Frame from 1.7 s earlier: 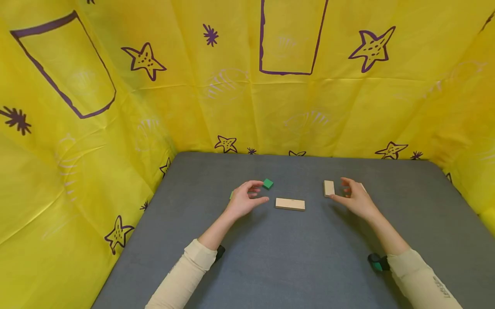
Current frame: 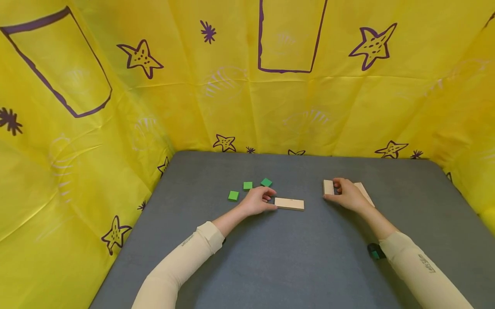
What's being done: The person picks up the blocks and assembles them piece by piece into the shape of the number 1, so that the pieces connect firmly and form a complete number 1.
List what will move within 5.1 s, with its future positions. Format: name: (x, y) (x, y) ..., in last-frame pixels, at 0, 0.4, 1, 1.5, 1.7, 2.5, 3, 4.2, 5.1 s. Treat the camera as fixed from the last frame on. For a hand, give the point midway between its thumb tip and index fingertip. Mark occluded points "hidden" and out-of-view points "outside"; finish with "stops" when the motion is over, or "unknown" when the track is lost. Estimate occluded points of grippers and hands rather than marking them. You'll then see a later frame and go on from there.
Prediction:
long wooden block: (289, 203) (289, 203) (289, 204) (289, 205) (289, 205) (289, 210) (290, 217) (295, 243) (296, 251)
left hand: (275, 202) (276, 204) (277, 205) (276, 206) (276, 207) (276, 212) (276, 219) (280, 246) (280, 254)

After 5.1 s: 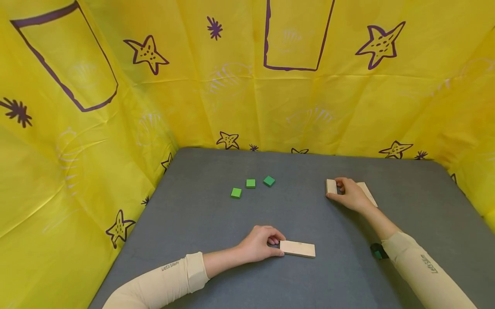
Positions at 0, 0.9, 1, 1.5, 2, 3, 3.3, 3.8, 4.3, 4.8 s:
short wooden block: (331, 187) (331, 188) (331, 187) (331, 188) (331, 187) (323, 197) (319, 202) (309, 211) (302, 221) (299, 228)
right hand: (331, 189) (334, 189) (333, 189) (334, 190) (334, 190) (327, 199) (322, 205) (313, 214) (304, 224) (301, 231)

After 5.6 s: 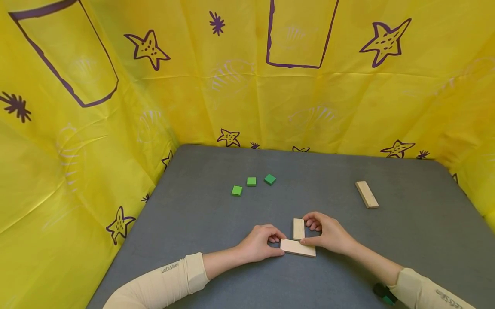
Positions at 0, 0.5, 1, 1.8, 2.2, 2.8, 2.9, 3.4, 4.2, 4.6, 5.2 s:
right hand: (300, 233) (300, 234) (300, 234) (300, 231) (303, 228) (308, 222) (310, 220) (321, 213) (335, 202) (345, 196) (357, 191)

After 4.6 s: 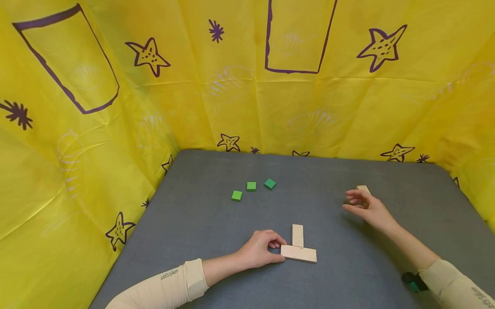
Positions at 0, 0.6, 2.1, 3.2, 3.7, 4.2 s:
right hand: (345, 200) (357, 195) (371, 197) (368, 198) stops

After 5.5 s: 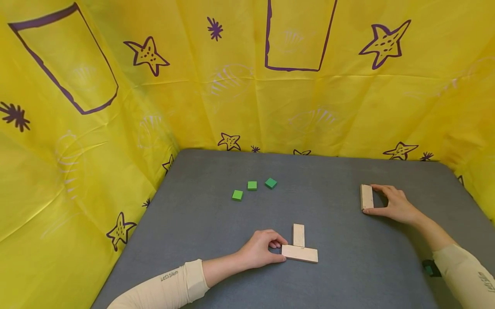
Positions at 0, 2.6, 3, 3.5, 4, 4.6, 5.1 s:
long wooden block: (367, 197) (340, 200) (332, 201) (319, 202) (308, 205) (302, 207) (301, 208)
right hand: (370, 200) (342, 202) (333, 203) (321, 203) (309, 206) (302, 209) (300, 210)

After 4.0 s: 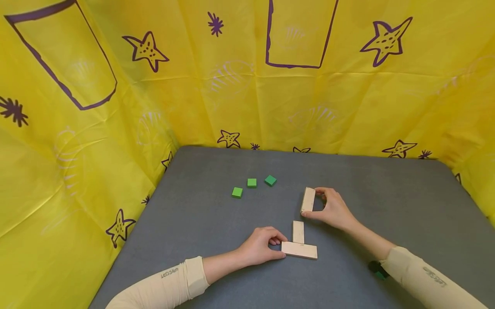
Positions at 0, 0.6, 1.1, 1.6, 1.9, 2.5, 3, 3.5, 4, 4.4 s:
long wooden block: (308, 202) (302, 204) (301, 205) stops
right hand: (308, 203) (301, 206) (300, 207) (299, 208) (299, 208) (299, 207) (298, 207) (298, 207) (300, 204) (301, 198)

